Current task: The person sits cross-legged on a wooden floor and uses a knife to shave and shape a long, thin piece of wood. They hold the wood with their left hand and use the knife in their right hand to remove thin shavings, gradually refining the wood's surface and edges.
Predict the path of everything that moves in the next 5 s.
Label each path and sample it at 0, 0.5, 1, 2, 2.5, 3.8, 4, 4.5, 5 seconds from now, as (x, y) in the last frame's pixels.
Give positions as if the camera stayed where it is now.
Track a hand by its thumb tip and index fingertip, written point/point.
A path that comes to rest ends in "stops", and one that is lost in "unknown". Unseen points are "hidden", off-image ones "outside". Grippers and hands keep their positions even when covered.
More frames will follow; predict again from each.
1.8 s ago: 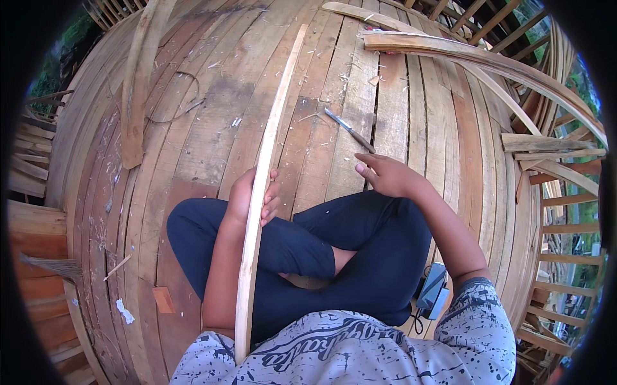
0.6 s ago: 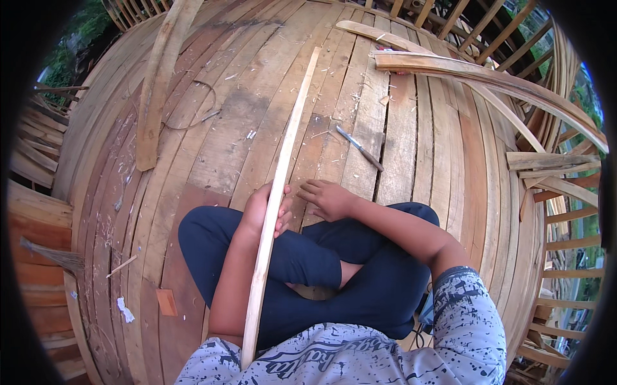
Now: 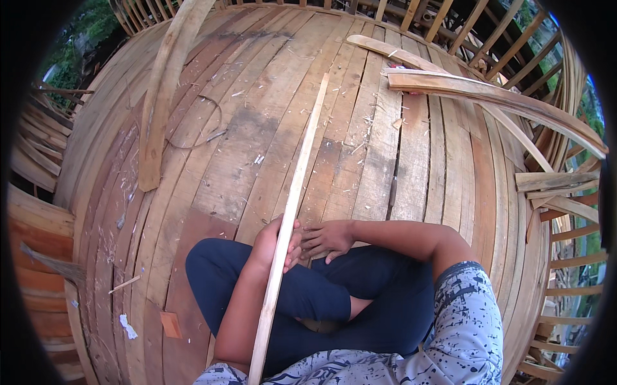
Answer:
long thin pale wooden stick: (286, 227) (289, 221) (285, 217) (280, 210) (285, 214) (300, 234) (302, 233) (300, 222) (298, 219)
knife with dark handle: hidden hidden hidden hidden hidden (337, 169) (327, 175) (318, 191) (309, 213)
left hand: (285, 215)/(298, 226) (285, 213)/(298, 224) (278, 212)/(294, 224) (271, 211)/(287, 223) (278, 212)/(293, 224) (297, 222)/(308, 236) stops
right hand: (322, 252)/(299, 239) (331, 250)/(306, 238) (273, 229)/(252, 210) (347, 157)/(345, 132) (401, 129)/(414, 116) (341, 175)/(345, 172) (335, 187)/(339, 179) (323, 194)/(333, 208) (315, 210)/(329, 225)

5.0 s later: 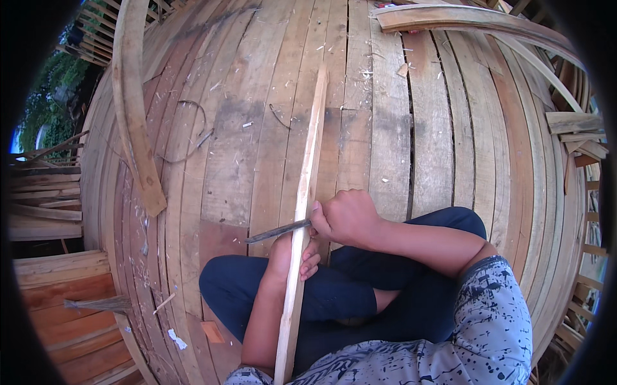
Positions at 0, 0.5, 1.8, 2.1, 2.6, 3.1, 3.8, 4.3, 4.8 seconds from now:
knife with dark handle: (302, 224) (299, 219) (298, 201) (304, 195) (297, 210) (315, 166) (305, 185) (308, 174) (315, 164)
left hand: (298, 221)/(313, 235) (296, 219)/(307, 228) (307, 221)/(317, 230) (301, 218)/(316, 230) (292, 215)/(310, 231) stops
right hand: (316, 208)/(338, 219) (317, 194)/(337, 209) (320, 177)/(339, 192) (323, 176)/(343, 191) (321, 180)/(339, 194) (326, 171)/(343, 187) (313, 182)/(330, 195) (320, 170)/(336, 182) (327, 154)/(342, 169)

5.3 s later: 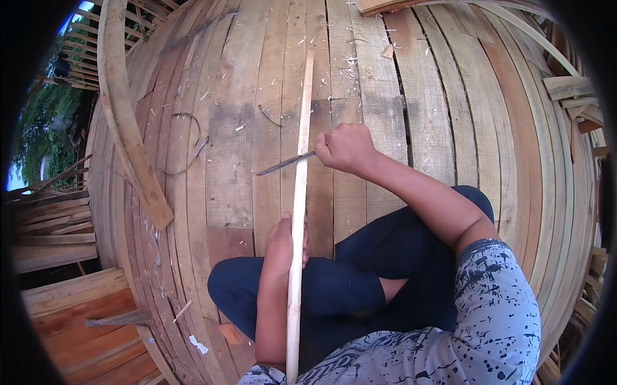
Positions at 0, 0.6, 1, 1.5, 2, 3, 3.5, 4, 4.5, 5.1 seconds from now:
long thin pale wooden stick: (299, 216) (303, 215) (301, 218) (301, 221) (311, 232) (302, 246) (297, 242) (296, 237) (289, 230) (288, 232)
knife with dark handle: (307, 156) (325, 127) (306, 153) (316, 121) (320, 159) (311, 175) (299, 212) (301, 191) (294, 200) (294, 225)
left hand: (289, 215)/(305, 223) (291, 218)/(311, 229) (293, 223)/(310, 233) (304, 225)/(316, 234) (297, 213)/(328, 216) (292, 223)/(317, 237) (296, 230)/(311, 241) (295, 230)/(308, 241) (289, 224)/(304, 232) (287, 224)/(301, 234)
right hand: (314, 148)/(333, 162) (333, 127)/(347, 143) (328, 130)/(343, 144) (310, 128)/(317, 160) (313, 169)/(328, 191) (322, 179)/(335, 182) (312, 205)/(331, 199) (312, 197)/(330, 193) (308, 206)/(326, 201) (311, 209)/(328, 205)

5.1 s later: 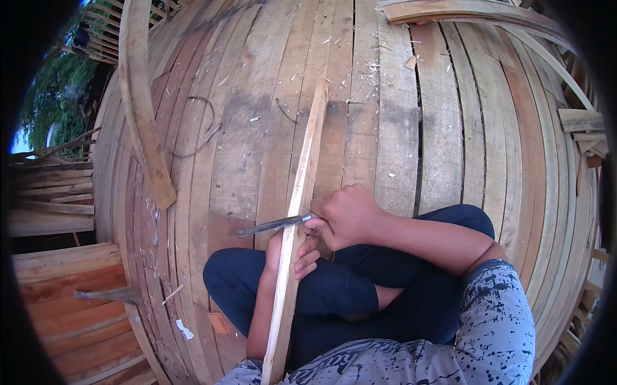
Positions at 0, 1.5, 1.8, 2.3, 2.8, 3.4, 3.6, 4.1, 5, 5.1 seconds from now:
long thin pale wooden stick: (292, 225) hidden (296, 226) (296, 225) (302, 222) stops
knife with dark handle: (299, 219) (317, 171) (304, 214) (301, 210) (318, 170) (330, 151) (321, 169) (315, 183) (325, 163) (315, 174)
right hand: (318, 205)/(335, 203) (328, 164)/(334, 180) (321, 185)/(343, 202) (319, 183)/(339, 198) (333, 164)/(350, 182) (339, 153)/(356, 170) (332, 161)/(349, 176) (329, 173)/(345, 189) (329, 161)/(345, 178) (327, 168)/(343, 185)

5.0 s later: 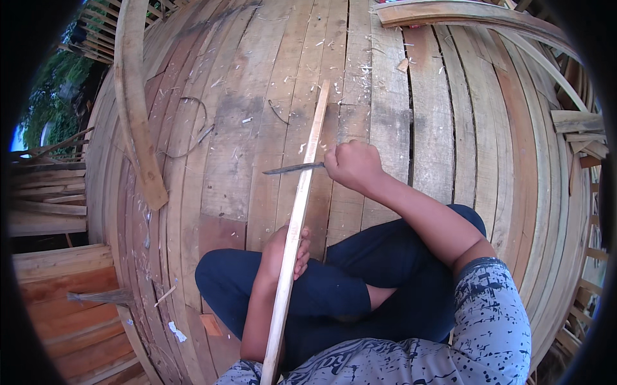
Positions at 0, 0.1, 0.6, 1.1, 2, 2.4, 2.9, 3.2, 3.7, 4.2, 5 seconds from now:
knife with dark handle: (316, 166) (306, 176) (309, 180) (293, 223) (291, 212) (289, 244) (339, 130) (322, 160) (292, 203) (307, 189) (323, 158)
right hand: (321, 164)/(336, 180) (318, 170)/(334, 187) (320, 173)/(338, 187) (323, 173)/(341, 185) (309, 189)/(328, 204) (301, 224)/(326, 234) (351, 135)/(361, 148) (326, 162)/(341, 177) (319, 172)/(333, 185) (321, 180)/(337, 194) (338, 148)/(351, 161)

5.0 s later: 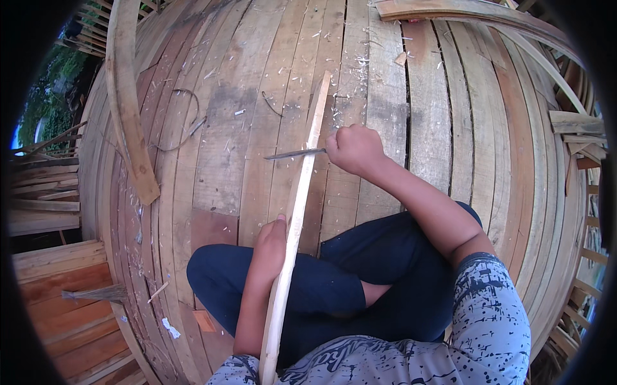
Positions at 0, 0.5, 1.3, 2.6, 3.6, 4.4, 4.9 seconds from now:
long thin pale wooden stick: (296, 221) (291, 222) (296, 237) (303, 238) (306, 234) stops
knife with dark handle: (316, 151) (314, 146) (316, 129) (323, 163) (314, 173) (311, 195) (313, 194)
left hand: (276, 218)/(289, 235) (274, 222)/(291, 237) (284, 194)/(310, 213) (306, 202)/(312, 222) (297, 200)/(312, 224) (295, 206)/(309, 229) (294, 205)/(306, 228)
right hand: (332, 141)/(345, 155) (324, 139)/(337, 154) (324, 132)/(346, 146) (323, 170)/(340, 173) (319, 178)/(338, 177) (323, 173)/(351, 178) (324, 179)/(350, 180)

